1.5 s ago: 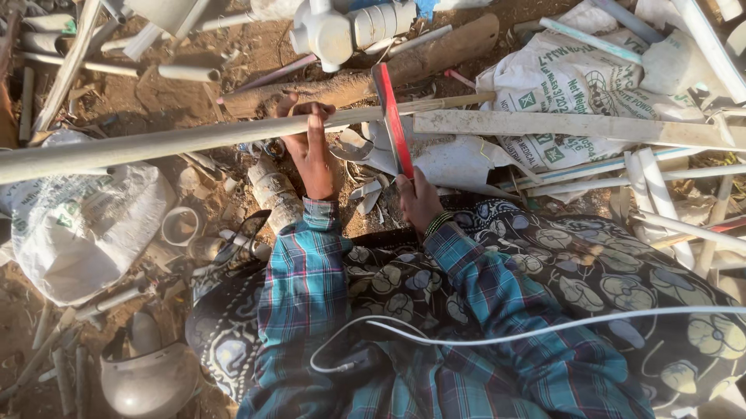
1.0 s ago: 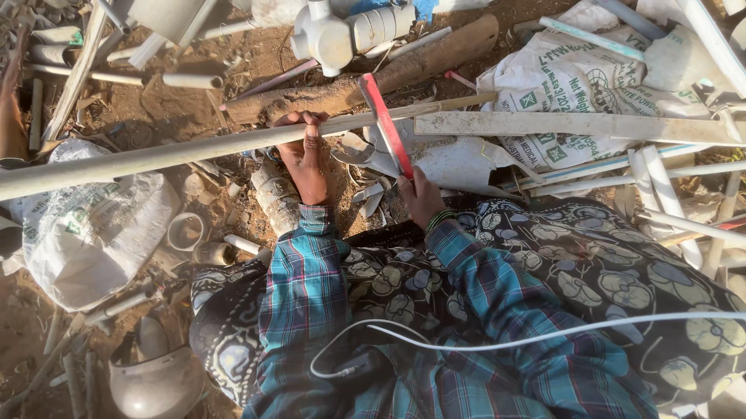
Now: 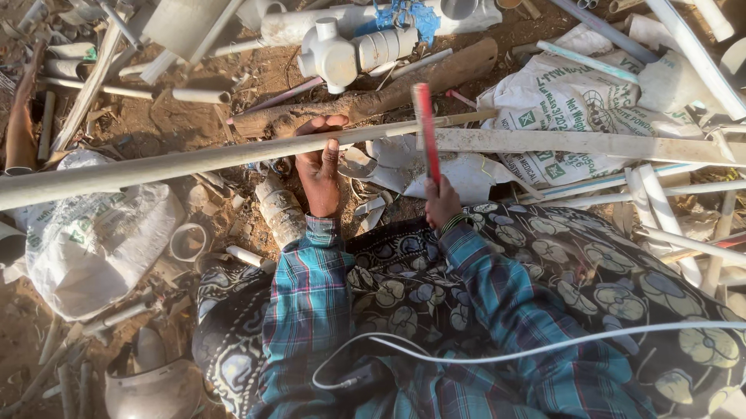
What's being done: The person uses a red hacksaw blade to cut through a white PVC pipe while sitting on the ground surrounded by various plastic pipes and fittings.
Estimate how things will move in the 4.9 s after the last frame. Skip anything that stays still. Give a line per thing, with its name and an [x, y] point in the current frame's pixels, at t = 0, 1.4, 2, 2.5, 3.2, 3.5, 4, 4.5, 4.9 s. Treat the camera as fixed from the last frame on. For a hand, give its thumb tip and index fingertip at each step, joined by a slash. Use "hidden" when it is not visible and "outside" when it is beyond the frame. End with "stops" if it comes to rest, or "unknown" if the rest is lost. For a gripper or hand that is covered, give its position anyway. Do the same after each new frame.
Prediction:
red hacksaw blade: [428, 136] [417, 134] [454, 137] [449, 136] [444, 128] [416, 124] [454, 132] [437, 126] [446, 127]
long white PVC pipe: [239, 155] [238, 151] [242, 144] [244, 148] [248, 152] [256, 159] [252, 185] [261, 184] [267, 179]
left hand: [338, 137]/[326, 121] [324, 127]/[315, 122] [332, 127]/[320, 118] [342, 130]/[332, 122] [344, 132]/[337, 127] [332, 139]/[321, 134] [322, 141]/[327, 138] [325, 144]/[333, 143] [281, 157]/[296, 149]
right hand: [427, 179]/[428, 184] [416, 174]/[419, 177] [442, 168]/[441, 177] [440, 168]/[437, 177] [429, 164]/[427, 174] [415, 168]/[415, 172] [441, 163]/[439, 173] [429, 160]/[426, 169] [430, 162]/[429, 170]

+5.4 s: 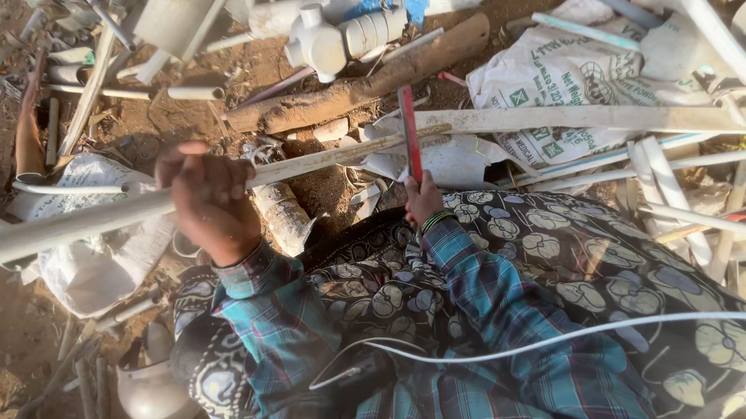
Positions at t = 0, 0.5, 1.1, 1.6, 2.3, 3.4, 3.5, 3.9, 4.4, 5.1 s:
red hacksaw blade: [411, 136] [427, 145] [376, 125] [424, 124] [412, 109] [370, 104] [408, 114] [403, 108] [419, 116] [362, 94]
long white PVC pipe: [221, 186] [192, 132] [211, 119] [224, 87] [210, 102] [228, 99] [225, 96] [232, 105] [235, 82] [247, 94]
left hand: [194, 153]/[204, 153] [249, 99]/[262, 88] [221, 84]/[227, 73] [252, 77]/[262, 58] [207, 85]/[242, 92] [204, 113]/[245, 74] [192, 106]/[235, 70] [201, 118]/[246, 90] [236, 93]/[258, 64] [229, 100]/[249, 74]
right hand: [407, 175]/[410, 180] [418, 171]/[418, 179] [385, 181]/[382, 181] [418, 152]/[413, 164] [414, 154]/[406, 168] [389, 165]/[384, 177] [414, 159]/[409, 172] [410, 155]/[404, 161] [421, 157]/[417, 170] [382, 176]/[379, 176]

